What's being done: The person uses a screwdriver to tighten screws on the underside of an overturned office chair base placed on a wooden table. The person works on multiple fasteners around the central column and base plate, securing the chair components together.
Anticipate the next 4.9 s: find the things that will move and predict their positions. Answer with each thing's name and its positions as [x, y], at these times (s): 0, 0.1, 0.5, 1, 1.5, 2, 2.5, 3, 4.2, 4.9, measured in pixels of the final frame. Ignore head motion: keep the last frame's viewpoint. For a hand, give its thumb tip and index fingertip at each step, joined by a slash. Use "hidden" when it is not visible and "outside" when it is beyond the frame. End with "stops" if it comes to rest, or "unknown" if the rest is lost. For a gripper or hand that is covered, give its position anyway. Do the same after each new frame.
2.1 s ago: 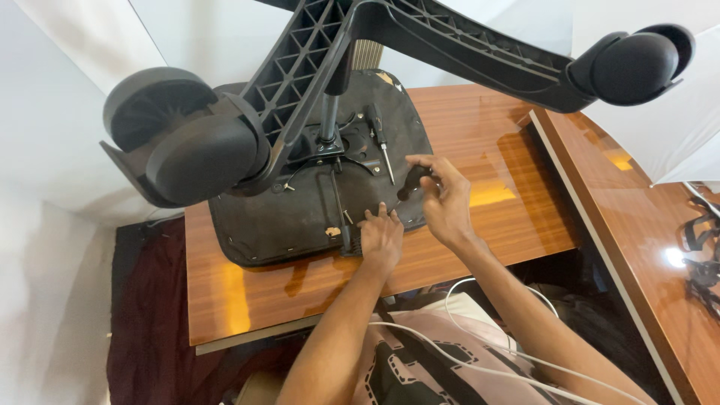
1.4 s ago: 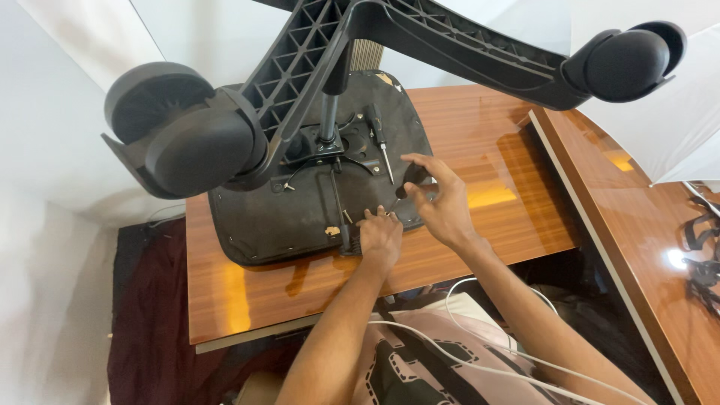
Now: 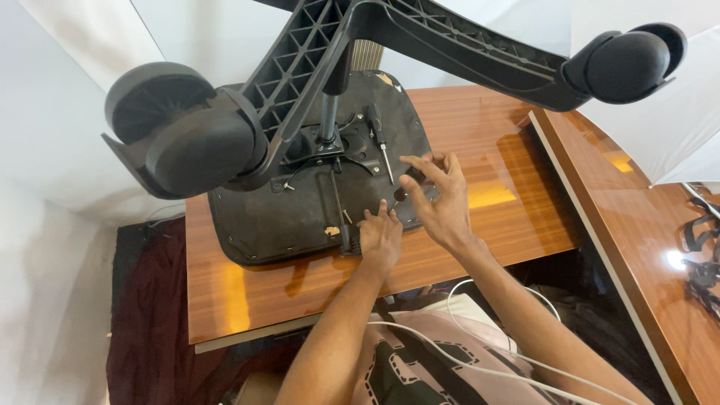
left hand: [386, 239]/[387, 208] [387, 239]/[388, 208] [388, 240]/[389, 208] [390, 238]/[390, 208] [392, 243]/[390, 210] [392, 246]/[391, 208] [395, 249]/[393, 211] [393, 246]/[389, 214] [393, 238]/[391, 219] [388, 242]/[387, 226]

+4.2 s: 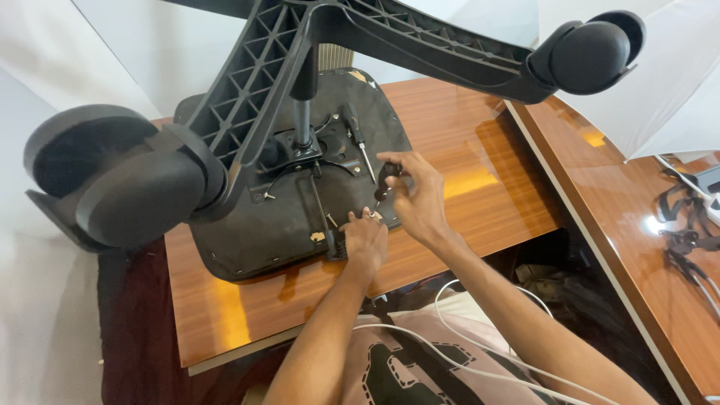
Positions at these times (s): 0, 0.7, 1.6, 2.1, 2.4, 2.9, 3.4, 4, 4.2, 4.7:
left hand: [377, 237]/[374, 218] [372, 242]/[371, 226] [371, 243]/[369, 231] [373, 242]/[373, 206] [374, 243]/[375, 209] [374, 255]/[375, 212] [368, 257]/[375, 214] [372, 246]/[374, 211] stops
right hand: [394, 182]/[381, 155] [389, 180]/[385, 158] [390, 177]/[385, 156] [389, 184]/[377, 166] [392, 195]/[376, 169] [385, 189]/[379, 174] [393, 177]/[383, 161] [403, 180]/[390, 158] [380, 183]/[382, 165] [382, 180]/[382, 162]

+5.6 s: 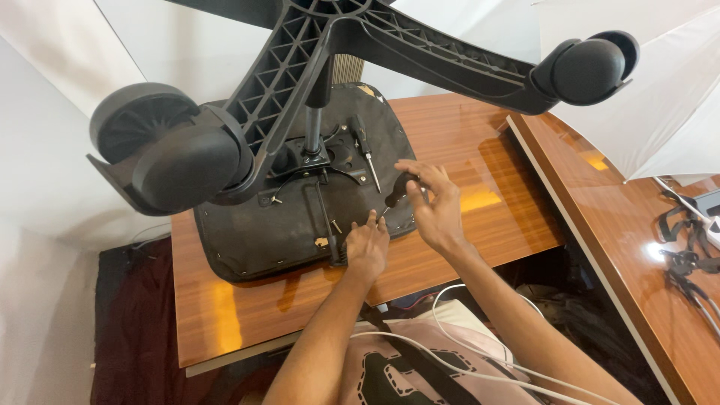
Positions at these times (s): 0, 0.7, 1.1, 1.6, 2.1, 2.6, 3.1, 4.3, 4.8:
right hand: [410, 186]/[399, 166] [396, 187]/[395, 169] [390, 187]/[389, 168] [386, 187]/[386, 169] [390, 187]/[386, 165] [402, 186]/[390, 166] [409, 186]/[396, 163] [386, 186]/[382, 166] [386, 193]/[382, 175]

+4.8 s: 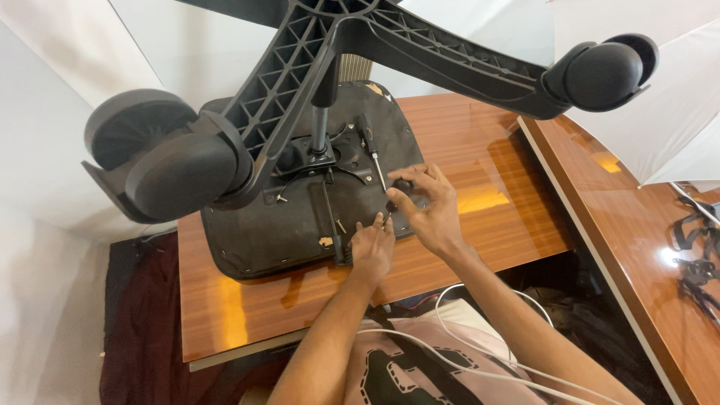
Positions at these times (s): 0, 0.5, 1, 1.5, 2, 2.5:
black-handled screwdriver: [394, 201] [399, 198] [397, 197] [400, 195] [427, 185] [435, 188]
small silver screw: hidden hidden hidden [380, 221] [381, 209] [344, 184]
left hand: [377, 253]/[385, 216] [377, 248]/[385, 217] [376, 252]/[380, 216] [380, 248]/[380, 235] [380, 247]/[383, 207] [378, 243]/[372, 218]
right hand: [394, 194]/[390, 176] [401, 189]/[401, 171] [397, 196]/[395, 166] [410, 190]/[406, 166] [444, 183]/[446, 156] [449, 176]/[466, 157]

